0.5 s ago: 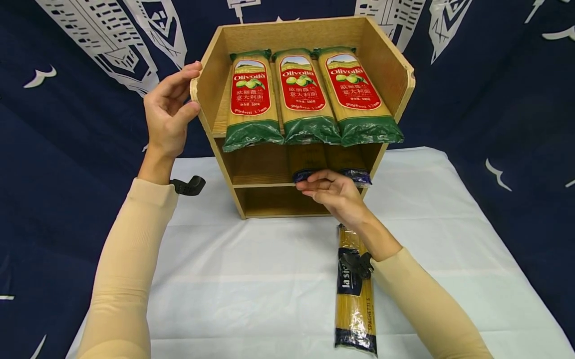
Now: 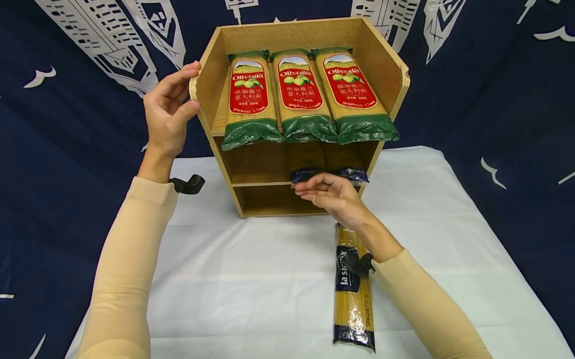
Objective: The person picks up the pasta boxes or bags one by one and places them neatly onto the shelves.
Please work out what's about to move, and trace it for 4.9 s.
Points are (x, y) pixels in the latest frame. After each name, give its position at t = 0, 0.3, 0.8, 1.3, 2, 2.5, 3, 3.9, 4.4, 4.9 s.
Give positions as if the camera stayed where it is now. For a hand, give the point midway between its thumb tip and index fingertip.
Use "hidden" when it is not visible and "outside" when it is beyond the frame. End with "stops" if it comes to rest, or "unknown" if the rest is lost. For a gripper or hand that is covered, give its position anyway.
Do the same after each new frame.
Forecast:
blue-labeled La Sicilia spaghetti bag: (353, 283) (353, 283) (353, 283) (353, 283) (353, 283) (353, 282) (350, 284) (340, 284) (329, 279) (303, 248)
right hand: (316, 194) (326, 203) (348, 222) (366, 251) (371, 291) (368, 290) (362, 297) (351, 302) (342, 295) (315, 264)

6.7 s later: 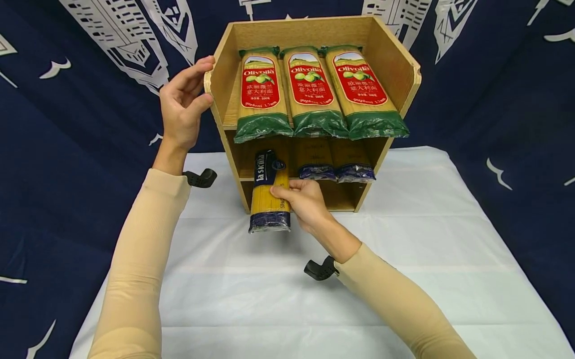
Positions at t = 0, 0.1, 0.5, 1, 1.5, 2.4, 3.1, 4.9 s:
blue-labeled La Sicilia spaghetti bag: (270, 179) (271, 179) (269, 179) (270, 179) (270, 179) (275, 158) (276, 156) hidden
right hand: (278, 188) (278, 187) (281, 190) (281, 202) (271, 214) (283, 188) (274, 212) unknown

